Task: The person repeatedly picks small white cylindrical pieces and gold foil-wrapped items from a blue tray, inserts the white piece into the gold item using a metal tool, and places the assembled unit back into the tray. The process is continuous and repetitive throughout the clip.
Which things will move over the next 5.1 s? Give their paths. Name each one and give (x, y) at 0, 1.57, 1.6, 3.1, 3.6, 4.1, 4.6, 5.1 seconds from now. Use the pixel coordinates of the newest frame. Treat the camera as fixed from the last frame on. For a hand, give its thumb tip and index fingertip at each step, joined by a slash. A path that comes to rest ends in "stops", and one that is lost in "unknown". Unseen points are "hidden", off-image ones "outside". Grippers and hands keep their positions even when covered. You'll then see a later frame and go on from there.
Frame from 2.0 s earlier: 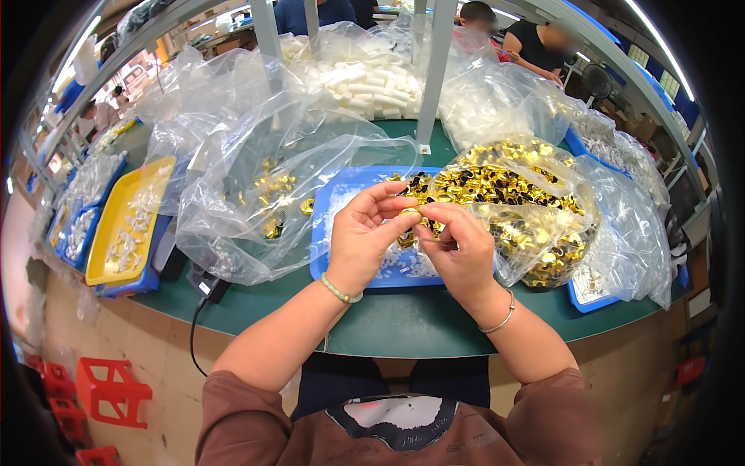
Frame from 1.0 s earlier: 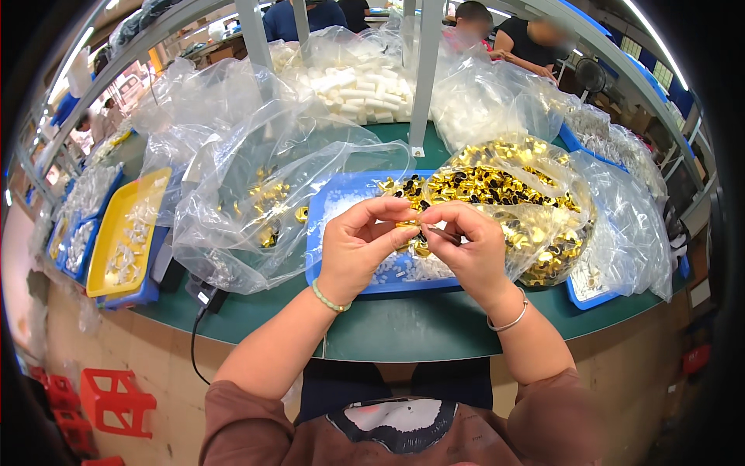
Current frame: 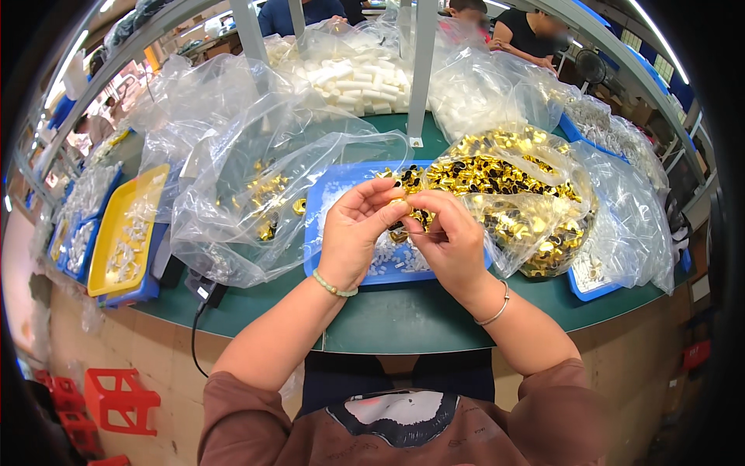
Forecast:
metal tweezers: hidden hidden hidden (425, 223) (436, 214) (456, 201) (455, 208) (451, 214)
gold shell with black inside: (398, 202) (405, 207) (404, 208) (381, 194) (389, 203) (389, 205) (402, 204) (401, 206)
small white cylindrical insert: hidden hidden hidden hidden (392, 235) (398, 210) stops
left hand: (398, 208)/(391, 183) (405, 214)/(412, 196) (405, 214)/(412, 197) (386, 203)/(388, 186) (384, 201)/(392, 193) (383, 199)/(395, 195) (390, 206)/(405, 196) (400, 218)/(404, 195)
right hand: (408, 223)/(414, 201) (419, 219)/(423, 211) (419, 219)/(422, 210) (403, 236)/(404, 231) (413, 223)/(416, 220) (431, 202)/(433, 195) (429, 205)/(433, 198) (425, 208)/(429, 201)

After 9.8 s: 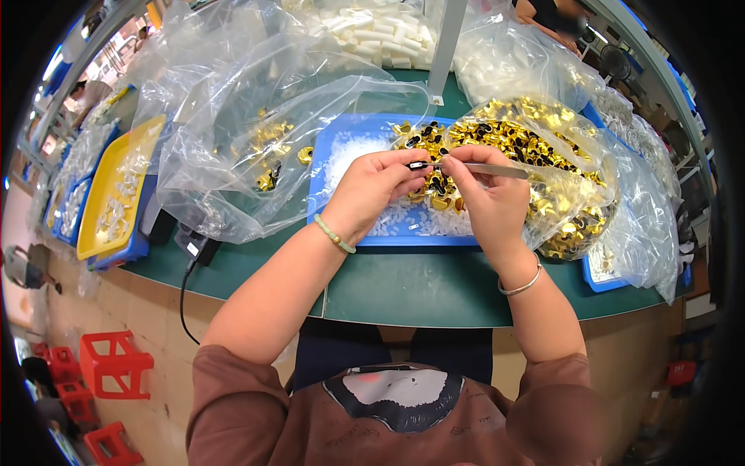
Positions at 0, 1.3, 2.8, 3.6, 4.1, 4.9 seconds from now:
metal tweezers: (482, 169) (473, 176) (467, 184) (473, 178) (472, 181) (465, 184)
right hand: (449, 163)/(453, 156) (442, 169)/(448, 163) (438, 176)/(444, 169) (445, 171)/(450, 164) (440, 175)/(448, 168) (435, 178)/(441, 170)

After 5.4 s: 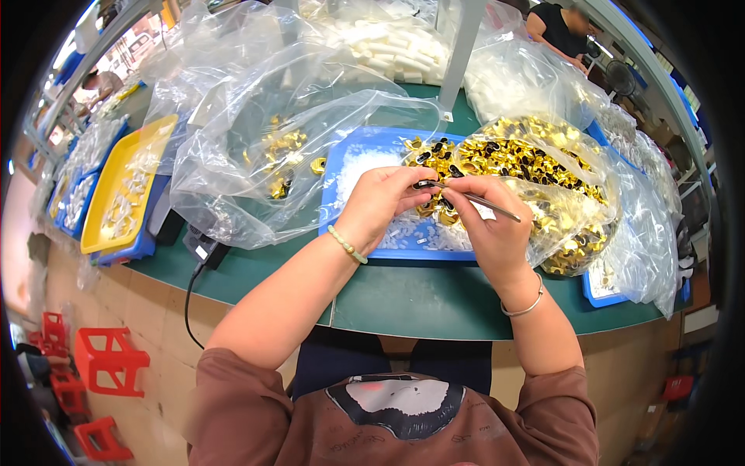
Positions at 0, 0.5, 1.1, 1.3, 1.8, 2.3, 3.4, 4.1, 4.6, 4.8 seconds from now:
metal tweezers: (478, 200) (474, 200) (478, 200) (476, 198) (475, 198) (485, 194) (507, 191) (453, 196) (454, 199) (493, 191)
left hand: (419, 170)/(433, 174) (420, 174)/(434, 177) (418, 174)/(433, 174) (419, 173)/(433, 174) (418, 173)/(432, 173) (415, 171)/(430, 170) (337, 167)/(342, 148) (421, 219)/(420, 208) (421, 192)/(421, 175) (423, 192)/(424, 174)
right hand: (449, 194)/(457, 185) (446, 195)/(452, 186) (447, 195)/(453, 186) (447, 194)/(453, 185) (447, 194)/(453, 187) (453, 189)/(459, 181) (475, 177)/(485, 168) (456, 203)/(455, 193) (453, 200)/(457, 196) (458, 194)/(461, 191)

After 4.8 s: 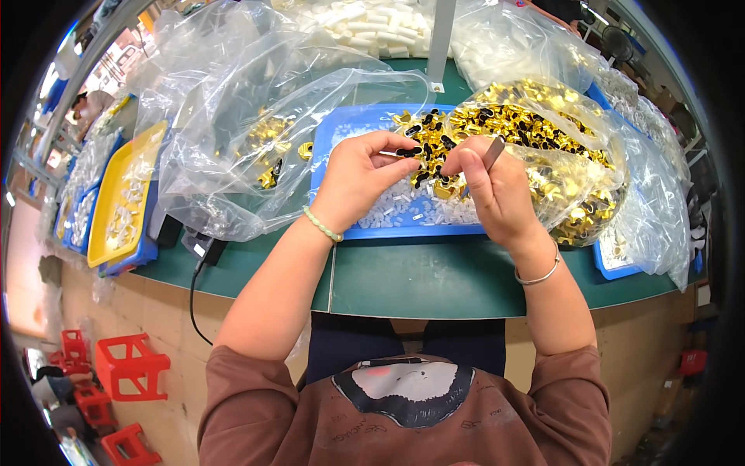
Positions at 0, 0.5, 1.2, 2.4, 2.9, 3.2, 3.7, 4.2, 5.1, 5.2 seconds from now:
metal tweezers: (488, 160) (411, 207) (446, 166) (477, 153) (489, 140) (486, 149) (476, 166) (481, 170) (487, 162) (487, 163)
gold shell with black inside: (406, 153) (406, 141) (416, 147) (427, 148) (430, 151) (427, 149) stops
left hand: (414, 167)/(415, 148) (412, 156)/(416, 136) (407, 144)/(419, 136) (422, 155)/(428, 139) (428, 156)/(430, 142) (425, 157)/(428, 141) (423, 157)/(420, 144) stops
right hand: (449, 166)/(453, 162) (422, 213)/(423, 204) (430, 177)/(427, 164) (451, 155)/(447, 149) (449, 158)/(446, 147) (449, 158)/(443, 148) stops

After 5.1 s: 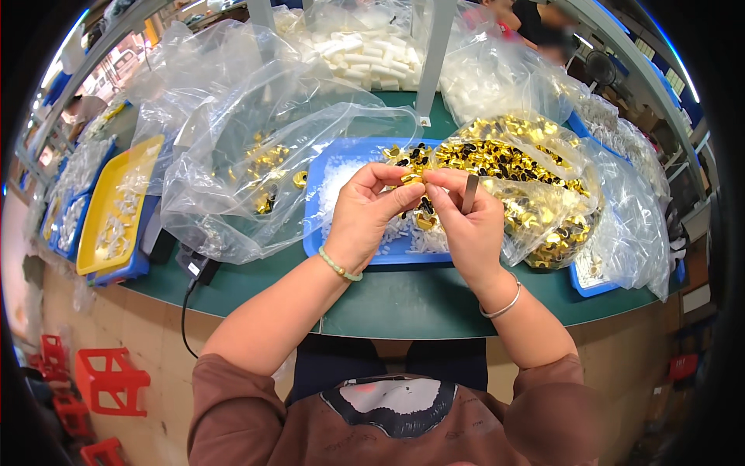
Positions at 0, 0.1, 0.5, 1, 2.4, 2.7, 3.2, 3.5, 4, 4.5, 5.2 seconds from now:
metal tweezers: (469, 195) (469, 196) (463, 195) (463, 197) (456, 203) (477, 178) (471, 181) (470, 183) (468, 182) (466, 181) (460, 184)
gold shell with black inside: (412, 178) (412, 179) (405, 167) (400, 161) (394, 179) (402, 179) (404, 174) (404, 177) (400, 180) stops
small white cylindrical insert: hidden hidden hidden hidden hidden (421, 187) (410, 175) (408, 177) (406, 181) stops
left hand: (412, 188)/(407, 174) (412, 189)/(407, 175) (403, 173)/(399, 161) (395, 168)/(399, 154) (398, 182)/(402, 170) (393, 176)/(405, 170) (398, 176)/(407, 173) (398, 177)/(407, 174) (400, 182)/(409, 170) (404, 191)/(413, 172) (404, 194)/(412, 174)
right hand: (433, 192)/(428, 179) (433, 193)/(427, 179) (435, 186)/(423, 168) (437, 189)/(429, 159) (432, 221)/(433, 218) (448, 183)/(446, 177) (447, 176)/(445, 164) (445, 178)/(442, 168) (446, 177)/(445, 170) (443, 175)/(441, 169) (440, 177)/(439, 172)

